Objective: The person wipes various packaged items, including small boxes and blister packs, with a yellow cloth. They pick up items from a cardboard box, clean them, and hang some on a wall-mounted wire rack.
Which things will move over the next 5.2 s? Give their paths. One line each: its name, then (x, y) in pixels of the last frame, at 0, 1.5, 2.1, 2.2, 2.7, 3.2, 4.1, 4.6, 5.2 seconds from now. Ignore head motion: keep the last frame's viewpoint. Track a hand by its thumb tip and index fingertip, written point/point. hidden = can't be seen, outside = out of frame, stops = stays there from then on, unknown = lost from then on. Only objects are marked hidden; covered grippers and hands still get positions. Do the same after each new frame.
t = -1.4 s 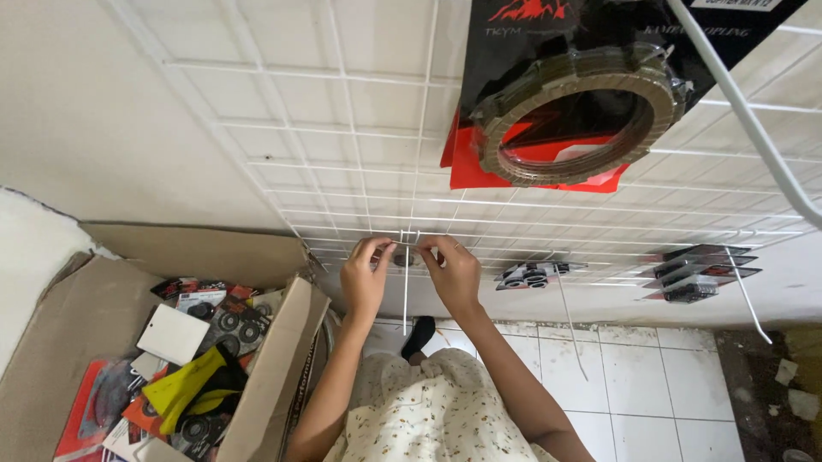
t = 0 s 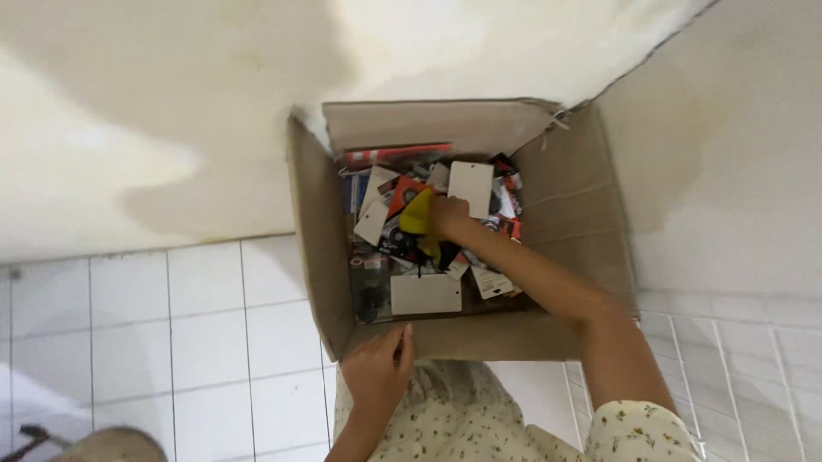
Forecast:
yellow cloth with black trim: (421, 221) (481, 264) (487, 264) (485, 262) (541, 295) (562, 268) (550, 287) (448, 239) (414, 208)
white-backed bearing blister pack: hidden hidden (439, 289) (422, 261) (403, 273) (381, 284) (432, 265) (428, 251) (388, 227)
left hand: (409, 329)/(403, 330) (410, 309)/(404, 316) (444, 313)/(433, 260) (421, 278)/(424, 254) (404, 280)/(421, 271) (375, 294)/(368, 270) (403, 256)/(416, 224) (402, 243)/(413, 218) (365, 198)/(395, 191)
right hand: (418, 248)/(433, 213) (469, 260)/(457, 255) (463, 267)/(464, 261) (462, 262)/(442, 237) (556, 272)/(549, 251) (628, 220)/(563, 202) (567, 258)/(561, 238) (430, 241)/(452, 210) (396, 198)/(414, 186)

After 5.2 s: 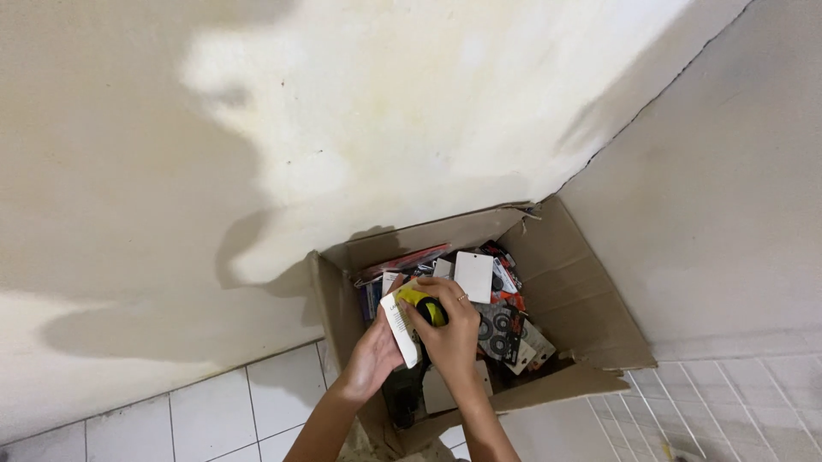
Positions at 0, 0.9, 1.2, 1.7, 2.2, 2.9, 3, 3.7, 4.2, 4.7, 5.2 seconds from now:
yellow cloth with black trim: (423, 307) (425, 306) (420, 306) (413, 317) (429, 348) (383, 366) (387, 363) (426, 351) (444, 336) (464, 333) (447, 336)
white-backed bearing blister pack: (402, 327) (403, 332) (404, 339) (384, 319) (392, 312) (372, 318) (372, 316) (380, 334) (430, 373) (437, 373) (428, 368)
left hand: (378, 307)/(400, 292) (383, 323)/(394, 289) (374, 327)/(397, 306) (354, 308)/(378, 281) (351, 318)/(373, 284) (341, 318)/(378, 303) (339, 320)/(372, 307) (350, 324)/(373, 314) (411, 357)/(416, 335) (414, 350)/(441, 340) (411, 341)/(434, 333)
right hand: (407, 303)/(420, 290) (419, 302)/(421, 285) (415, 306)/(416, 288) (408, 320)/(412, 300) (418, 348)/(422, 333) (375, 376)/(378, 353) (379, 370)/(381, 349) (419, 351)/(423, 333) (437, 338)/(439, 320) (452, 332)/(455, 315) (438, 335)/(438, 315)

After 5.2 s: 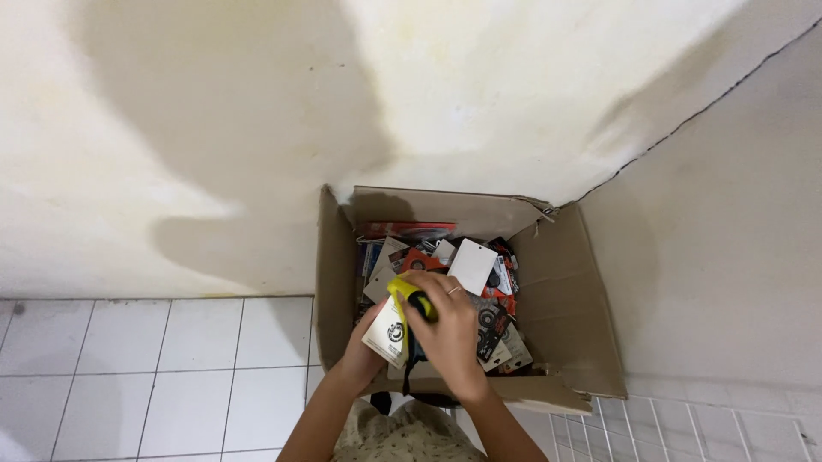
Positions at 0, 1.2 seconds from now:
yellow cloth with black trim: (412, 299) (432, 297)
right hand: (404, 296)/(409, 275) (423, 297)/(428, 276)

